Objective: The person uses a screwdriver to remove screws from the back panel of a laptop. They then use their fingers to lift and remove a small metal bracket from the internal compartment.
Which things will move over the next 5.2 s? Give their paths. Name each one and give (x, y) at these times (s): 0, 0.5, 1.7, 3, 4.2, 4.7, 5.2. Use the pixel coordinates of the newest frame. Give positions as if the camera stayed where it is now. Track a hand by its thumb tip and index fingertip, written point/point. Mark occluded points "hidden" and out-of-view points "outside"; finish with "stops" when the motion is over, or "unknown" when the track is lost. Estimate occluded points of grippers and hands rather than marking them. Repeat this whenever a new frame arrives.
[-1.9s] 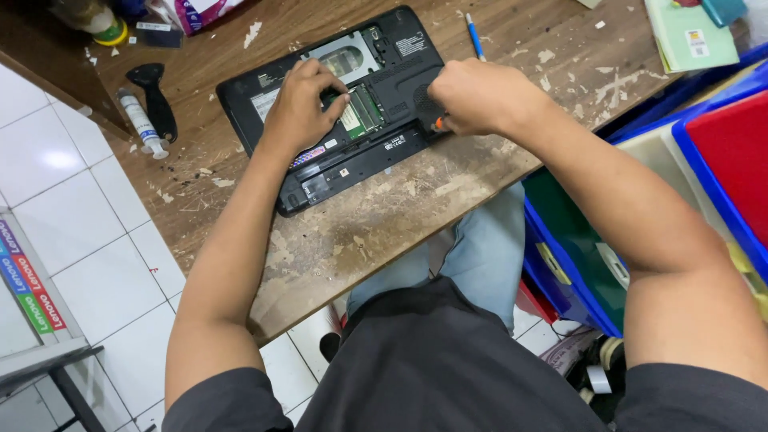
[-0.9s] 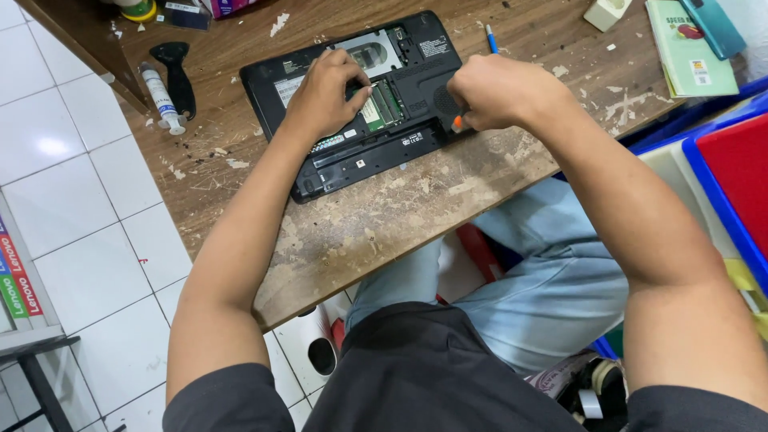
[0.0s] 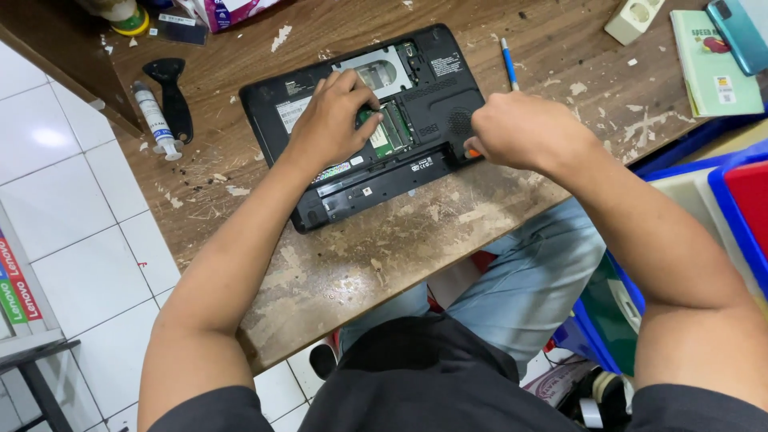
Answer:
right hand: (469, 148)/(502, 142) (467, 156)/(502, 148) (481, 145)/(503, 146) (496, 145)/(504, 139) (470, 153)/(500, 142) (481, 147)/(511, 146) (474, 147)/(511, 145)

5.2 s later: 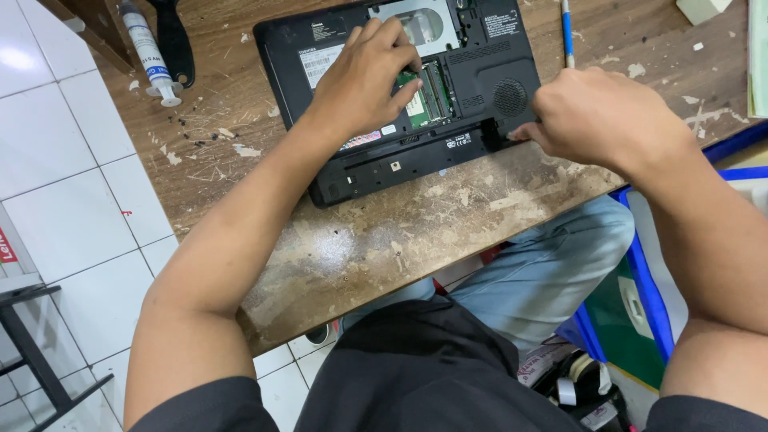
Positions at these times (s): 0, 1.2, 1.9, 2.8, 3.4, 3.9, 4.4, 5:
orange and black screwdriver: (518, 134) (519, 134) (518, 133) (520, 132) (532, 132) (558, 118) (546, 112) (540, 115)
left hand: (421, 86)/(414, 73) (422, 86)/(414, 72) (423, 85)/(414, 72) (422, 85)/(414, 74) (415, 85)/(415, 75) (537, 148)/(552, 106) (522, 133)/(533, 123) (519, 143)/(523, 118)
right hand: (528, 128)/(570, 129) (514, 130)/(561, 134) (517, 128)/(562, 123) (549, 124)/(554, 132) (533, 142)/(535, 107) (551, 124)/(568, 92) (533, 118)/(563, 104) (535, 125)/(557, 112)

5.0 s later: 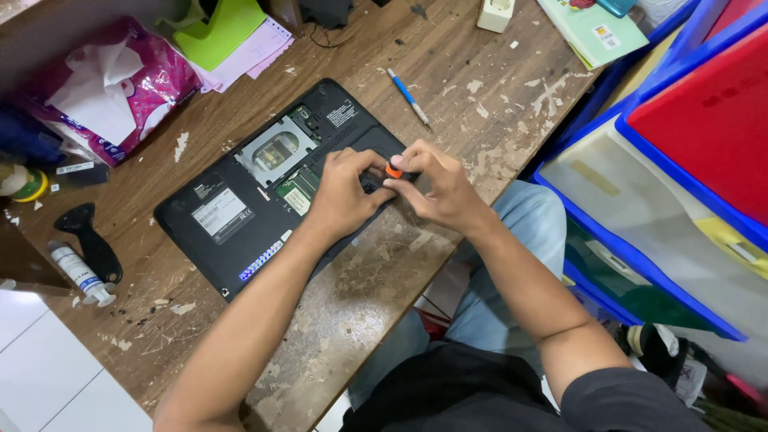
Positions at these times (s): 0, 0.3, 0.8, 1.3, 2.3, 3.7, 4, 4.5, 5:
orange and black screwdriver: (394, 169) (392, 168) (389, 95) (338, 91) (347, 91) (343, 104) (333, 125) (332, 143) (333, 147)
left hand: (399, 193)/(388, 175) (396, 192)/(385, 178) (381, 180)/(364, 148) (303, 136)/(307, 145) (155, 294)/(142, 294) (188, 251)/(187, 251) (263, 191)/(261, 194) (284, 176)/(279, 168) (286, 182)/(282, 179)
right hand: (389, 181)/(395, 166) (387, 181)/(393, 165) (380, 94)/(400, 66) (341, 72)/(358, 67) (332, 93)/(363, 96) (325, 110)/(352, 109) (320, 133)/(342, 127) (320, 156)/(337, 143) (322, 161)/(340, 145)

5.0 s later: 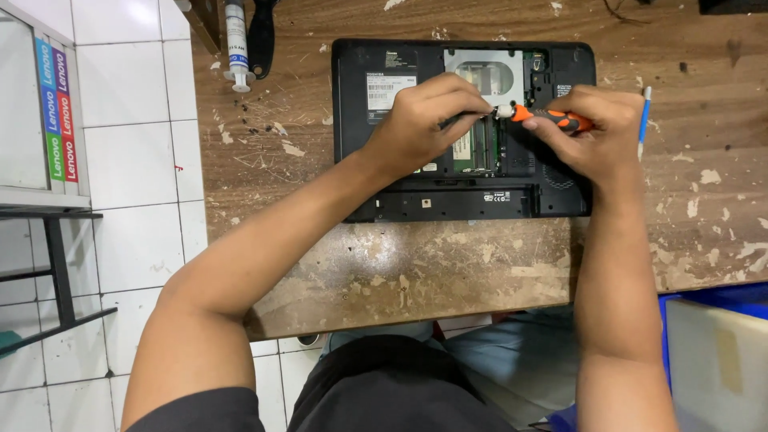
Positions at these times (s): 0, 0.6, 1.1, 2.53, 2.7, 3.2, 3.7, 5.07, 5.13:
orange and black screwdriver: (542, 118) (545, 116) (542, 118) (517, 169) (512, 180) (586, 108) (666, 82) (645, 86) (639, 88)
left hand: (485, 117)/(488, 112) (481, 118)/(488, 112) (478, 116)/(488, 109) (446, 83)/(452, 94) (451, 82)/(445, 97) (453, 84)/(465, 84) (464, 111)/(473, 116) (451, 112)/(470, 66) (447, 114)/(468, 66)
right hand: (520, 122)/(548, 121) (520, 124)/(552, 119) (518, 123)/(552, 116) (503, 187)/(522, 159) (501, 197)/(526, 169) (610, 101)/(664, 58) (692, 64)/outside (676, 78)/(660, 80) (670, 80)/(654, 81)

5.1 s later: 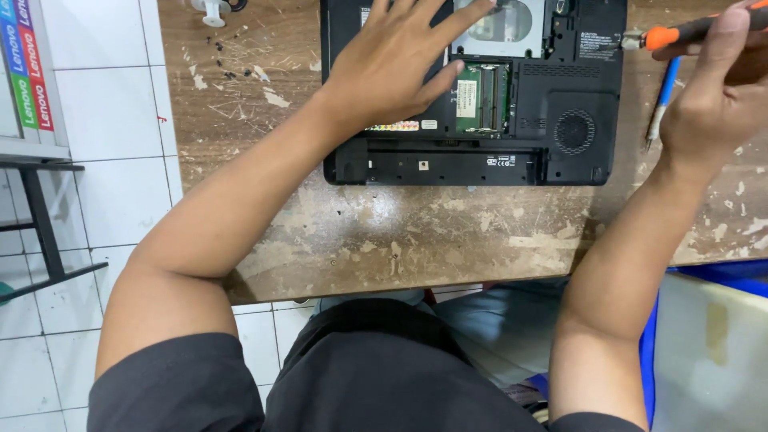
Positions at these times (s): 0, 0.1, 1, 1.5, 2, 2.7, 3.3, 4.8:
orange and black screwdriver: (694, 31) (687, 34) (601, 52) (343, 85) (323, 94) (306, 112) (350, 99) (329, 125)
black laptop: (473, 82) (473, 82) (470, 83) (468, 84) (471, 84) (478, 83) (473, 87) (487, 91)
right hand: (736, 21)/(712, 25) (728, 23)/(705, 25) (635, 39)/(630, 30) (355, 86)/(352, 32) (334, 95)/(315, 54) (329, 116)/(302, 108) (320, 121)/(370, 91) (315, 105)/(344, 87)

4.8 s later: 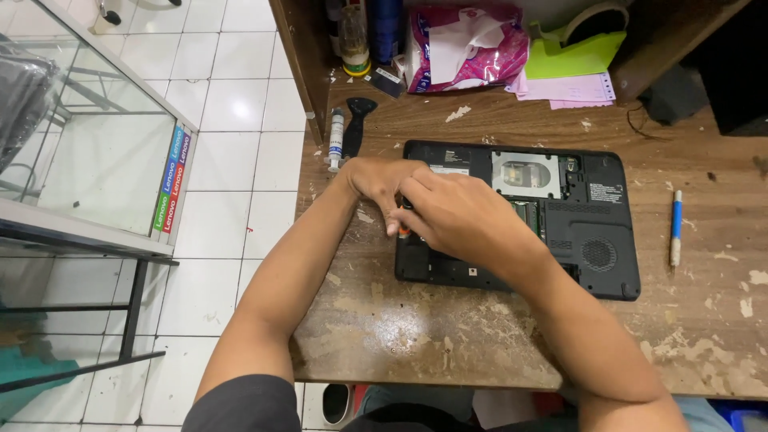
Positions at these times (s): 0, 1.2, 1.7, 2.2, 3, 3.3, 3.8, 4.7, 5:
right hand: (398, 215)/(417, 206) (402, 223)/(414, 211) (400, 223)/(408, 206) (392, 209)/(421, 209) (394, 224)/(415, 209) (396, 226)/(412, 215) (394, 226)/(413, 213) (415, 227)/(425, 216) (401, 232)/(417, 221)

